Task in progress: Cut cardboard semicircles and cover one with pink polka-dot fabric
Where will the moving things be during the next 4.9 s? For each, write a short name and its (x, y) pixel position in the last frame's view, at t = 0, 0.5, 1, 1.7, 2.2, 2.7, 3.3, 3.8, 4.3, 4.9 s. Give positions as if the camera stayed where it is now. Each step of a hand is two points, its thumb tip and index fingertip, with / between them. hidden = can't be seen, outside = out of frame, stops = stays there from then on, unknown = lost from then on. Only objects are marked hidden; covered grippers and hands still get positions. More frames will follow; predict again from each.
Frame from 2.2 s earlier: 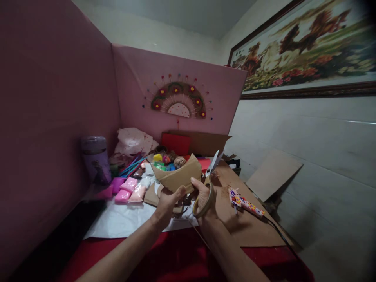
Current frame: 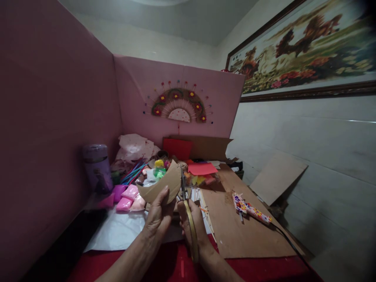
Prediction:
curved brown cardboard piece: (164, 184) (165, 184) (165, 183) (167, 185) (169, 185) (171, 187) stops
gold-handled scissors: (186, 203) (186, 203) (189, 203) (191, 203) (196, 203) (197, 202) (198, 202) (199, 203) (197, 204) (202, 203)
left hand: (170, 188)/(167, 181) (169, 190)/(167, 181) (169, 189)/(166, 182) (171, 191)/(167, 182) (172, 190)/(169, 182) (174, 193)/(171, 183) stops
right hand: (178, 203)/(177, 207) (179, 205)/(177, 210) (183, 205)/(179, 206) (186, 203)/(183, 209) (192, 201)/(186, 206) unknown

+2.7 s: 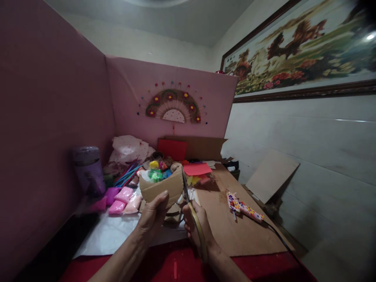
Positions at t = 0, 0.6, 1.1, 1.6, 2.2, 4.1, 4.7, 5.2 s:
curved brown cardboard piece: (164, 188) (165, 188) (166, 189) (166, 188) (166, 189) (162, 195) (153, 187) (151, 184)
gold-handled scissors: (189, 203) (190, 203) (192, 204) (190, 204) (195, 203) (191, 203) (190, 209) (186, 216)

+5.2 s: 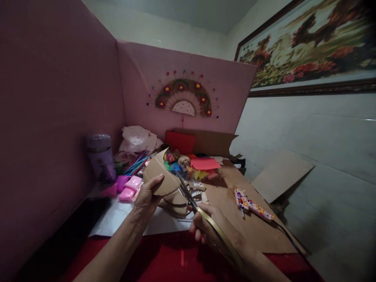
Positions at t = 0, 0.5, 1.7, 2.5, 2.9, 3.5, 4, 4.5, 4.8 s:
curved brown cardboard piece: (160, 175) (159, 174) (159, 173) (173, 183) (174, 184) (174, 184) (170, 182) (167, 181) (167, 181)
gold-handled scissors: (196, 208) (195, 209) (192, 209) (206, 193) (199, 192) (201, 195) (203, 191) (200, 191) (196, 192)
left hand: (164, 177)/(160, 168) (162, 176)/(159, 169) (162, 176)/(159, 167) (179, 187)/(178, 182) (182, 191)/(183, 186) (183, 191)/(182, 185) (176, 184)/(172, 174) (173, 182)/(171, 176) (172, 181)/(168, 175)
right hand: (192, 213)/(191, 222) (191, 214)/(186, 219) (190, 213)/(188, 222) (191, 195)/(196, 187) (188, 197)/(190, 189) (188, 198)/(188, 190) (187, 193)/(197, 186) (184, 193)/(196, 182) (182, 193)/(189, 187)

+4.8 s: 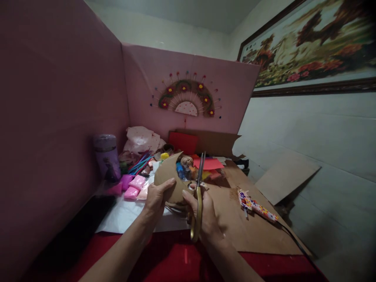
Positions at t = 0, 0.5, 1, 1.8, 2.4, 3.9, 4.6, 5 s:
curved brown cardboard piece: (170, 180) (161, 175) (160, 175) (160, 174) (160, 173) (163, 172) (166, 175) (166, 175)
gold-handled scissors: (199, 191) (193, 209) (192, 208) stops
left hand: (175, 180)/(172, 174) (163, 174)/(160, 169) (164, 174)/(160, 169) (164, 174)/(160, 168) (165, 174)/(161, 167) (168, 175)/(164, 167) (170, 178)/(168, 170) (171, 178)/(168, 169)
right hand: (185, 192)/(192, 186) (188, 213)/(189, 221) (185, 210)/(184, 215) (185, 210)/(185, 216) (183, 211)/(187, 218) (181, 217)/(188, 219) (183, 214)/(184, 215) (183, 213)/(183, 217)

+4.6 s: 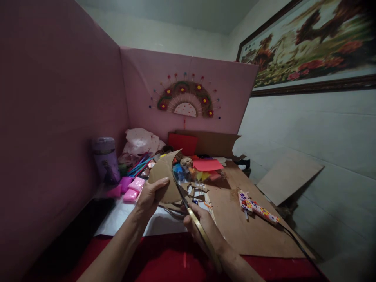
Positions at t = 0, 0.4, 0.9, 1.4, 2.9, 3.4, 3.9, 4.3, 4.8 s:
curved brown cardboard piece: (164, 177) (165, 177) (165, 177) (166, 178) (172, 186) (172, 186) (172, 186) (169, 182) (175, 190)
gold-handled scissors: (189, 209) (188, 210) (189, 209) (189, 209) (191, 205) (190, 206) (189, 205) (195, 203) (202, 195)
left hand: (169, 180)/(166, 172) (169, 180)/(166, 171) (170, 181)/(167, 174) (170, 181)/(168, 174) (176, 186)/(174, 182) (177, 186)/(175, 182) (176, 186)/(175, 182) (173, 183)/(172, 180) (176, 183)/(176, 179)

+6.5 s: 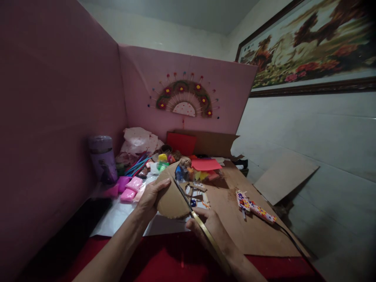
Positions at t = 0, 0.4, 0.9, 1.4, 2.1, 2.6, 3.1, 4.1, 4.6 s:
left hand: (171, 181)/(171, 179) (172, 183)/(173, 181) (173, 183)/(173, 181) (173, 183)/(174, 182) (174, 184)/(175, 182) (174, 184)/(175, 182) (173, 183)/(174, 181) (175, 185)/(175, 183) (176, 187)/(177, 185)

